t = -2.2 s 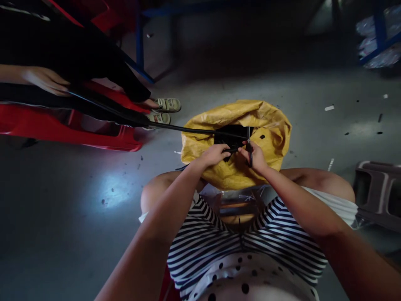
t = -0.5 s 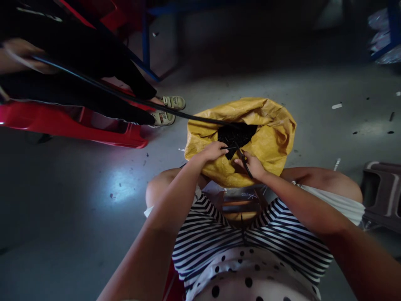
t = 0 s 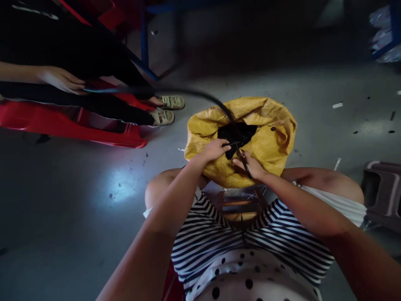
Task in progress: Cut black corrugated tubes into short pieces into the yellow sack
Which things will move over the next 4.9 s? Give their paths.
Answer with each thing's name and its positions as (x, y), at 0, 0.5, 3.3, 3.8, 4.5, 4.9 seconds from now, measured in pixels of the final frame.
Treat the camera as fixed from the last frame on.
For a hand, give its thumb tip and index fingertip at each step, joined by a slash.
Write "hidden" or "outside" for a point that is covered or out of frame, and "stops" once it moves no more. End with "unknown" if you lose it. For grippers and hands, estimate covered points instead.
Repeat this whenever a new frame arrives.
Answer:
black-handled scissors: (242, 159) (242, 159) (262, 142) (270, 136) (257, 146) (247, 150)
black corrugated tube: (231, 145) (232, 149) (230, 144) (230, 145) (230, 137) (229, 134)
left hand: (229, 147)/(231, 147) (231, 152)/(233, 152) (228, 147)/(229, 145) (229, 148)/(229, 146) (228, 140)/(228, 138) (226, 137)/(227, 136)
right hand: (233, 160)/(240, 158) (235, 159)/(239, 160) (254, 139)/(257, 139) (265, 139)/(267, 137) (243, 142)/(250, 142) (235, 150)/(244, 148)

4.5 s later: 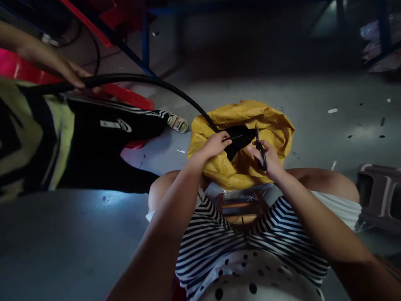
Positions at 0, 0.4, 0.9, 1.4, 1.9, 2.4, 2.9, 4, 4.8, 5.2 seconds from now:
black-handled scissors: (260, 148) (250, 152) (247, 154) (246, 156) (243, 157) stops
black corrugated tube: (232, 139) (231, 136) (232, 140) (232, 142) (229, 145) (230, 145) (230, 147) (230, 148) (227, 146) (230, 149)
left hand: (230, 142)/(230, 140) (228, 139)/(229, 138) (231, 143)/(231, 142) (230, 145)/(231, 145) (226, 148)/(227, 148) (230, 147)/(230, 147) (229, 149)/(229, 149) (227, 150)/(227, 152) (224, 147)/(224, 149) (229, 152)/(227, 155)
right hand: (246, 144)/(252, 144) (238, 151)/(246, 150) (236, 153)/(245, 151) (236, 153)/(243, 156) (235, 157)/(242, 159) (233, 158)/(239, 159) (235, 156)/(242, 160) stops

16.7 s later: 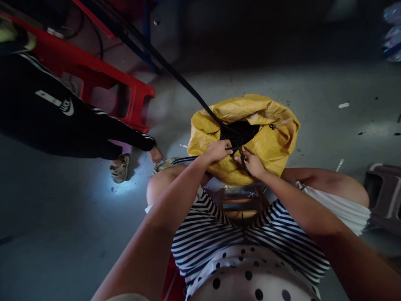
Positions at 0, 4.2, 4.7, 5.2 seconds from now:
black-handled scissors: (242, 159) hidden (262, 169) (258, 163)
black corrugated tube: (231, 149) (202, 163) (198, 162) (199, 161)
left hand: (231, 152)/(230, 149) (235, 175)/(243, 165) (232, 165)/(230, 158) (226, 153)/(225, 146)

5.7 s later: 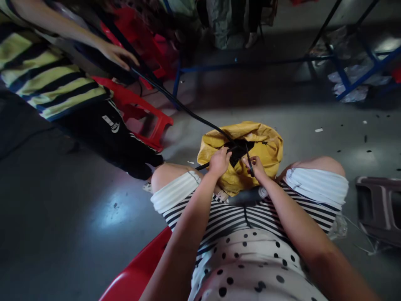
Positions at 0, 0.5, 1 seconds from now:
black-handled scissors: (249, 161) (241, 162) (241, 164)
right hand: (240, 158)/(248, 159) (234, 164)/(240, 159) (234, 163)/(242, 161)

